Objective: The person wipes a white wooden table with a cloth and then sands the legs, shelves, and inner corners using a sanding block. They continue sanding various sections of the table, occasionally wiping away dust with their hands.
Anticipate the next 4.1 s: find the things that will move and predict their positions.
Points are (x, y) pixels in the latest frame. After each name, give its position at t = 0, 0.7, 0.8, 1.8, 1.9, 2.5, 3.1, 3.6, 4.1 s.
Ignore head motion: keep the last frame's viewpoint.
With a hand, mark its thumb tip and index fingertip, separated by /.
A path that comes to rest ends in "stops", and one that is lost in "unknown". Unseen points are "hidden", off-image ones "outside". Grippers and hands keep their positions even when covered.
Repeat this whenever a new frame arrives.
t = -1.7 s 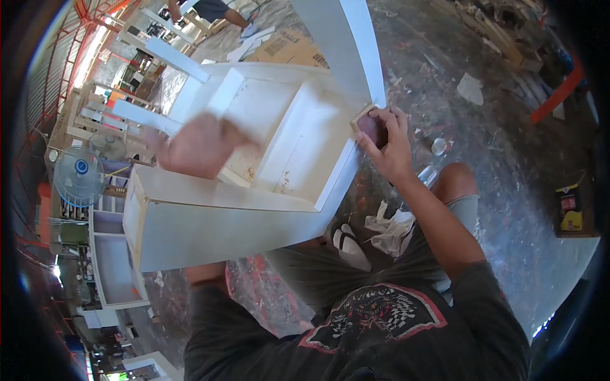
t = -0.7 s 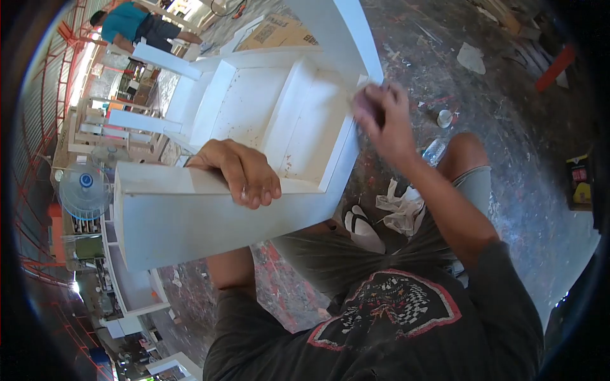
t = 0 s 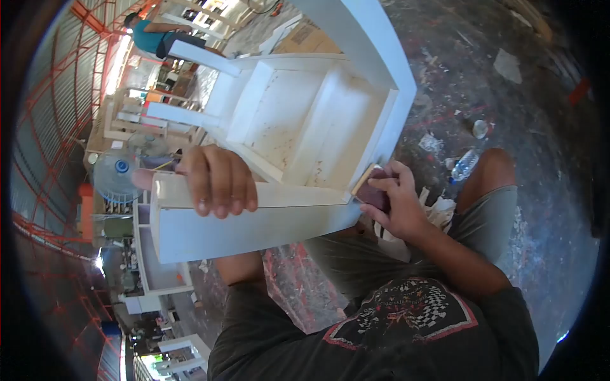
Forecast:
white wooden table: (284, 124) (282, 121) (277, 111) (254, 137) (256, 124) (242, 124) (249, 137) (259, 113) (276, 87)
sanding block: (374, 188) (166, 208) (210, 211) (427, 229) (427, 231) (419, 224) (361, 137) (410, 192) (416, 221)
left hand: (147, 186)/(202, 214) (144, 142)/(176, 89) (137, 148)/(176, 86) (261, 256)/(246, 174) (290, 232)/(254, 166) (314, 142)/(223, 89) (214, 103)/(263, 67) (256, 30)/(290, 5) (348, 33)/(339, 7)
right hand: (367, 209)/(373, 181) (171, 253)/(149, 172) (216, 248)/(202, 182) (443, 191)/(417, 190) (446, 191)/(416, 194) (424, 204)/(421, 173) (329, 165)/(385, 83) (424, 161)/(432, 162) (426, 182)/(410, 197)

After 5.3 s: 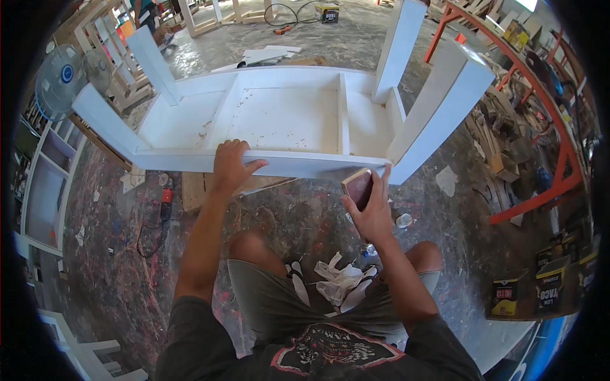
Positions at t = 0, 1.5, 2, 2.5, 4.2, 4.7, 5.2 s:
sanding block: (359, 192) (454, 92) (463, 62) (470, 64) (422, 135) (464, 75) (400, 156)
left hand: (265, 163)/(246, 154) (349, 165)/(363, 148) (347, 161)/(363, 148) (348, 162)/(363, 149) (348, 163)/(364, 149) (346, 161)/(361, 149) (357, 143)/(367, 142)
right hand: (347, 198)/(376, 170) (444, 102)/(449, 77) (454, 68)/(457, 42) (461, 75)/(463, 51) (414, 137)/(412, 123) (452, 82)/(460, 56) (388, 155)/(408, 133)

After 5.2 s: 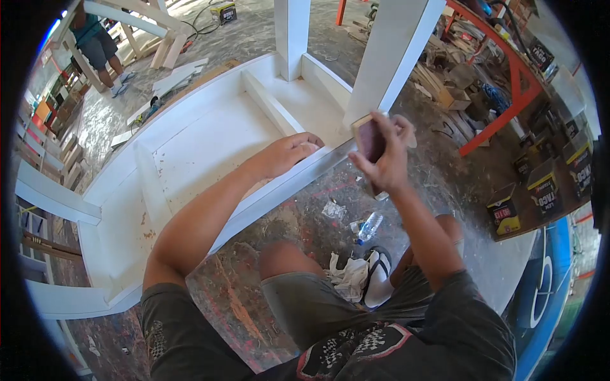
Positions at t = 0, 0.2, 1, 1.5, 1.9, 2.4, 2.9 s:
white wooden table: (214, 148) (213, 151) (213, 150) (164, 206) (164, 206) (158, 217) (146, 256)
sanding block: (372, 145) (325, 172) (341, 164) (282, 201) (154, 285) (251, 195) (136, 323)
left hand: (312, 146)/(322, 140) (295, 133)/(311, 134) (289, 128)/(296, 127) (257, 147)/(247, 138) (117, 287)/(106, 282) (149, 302)/(136, 300) unknown
right hand: (356, 148)/(373, 114) (309, 180)/(322, 151) (334, 167)/(346, 145) (278, 190)/(283, 160) (154, 291)/(132, 285) (239, 201)/(235, 170) (135, 334)/(115, 326)

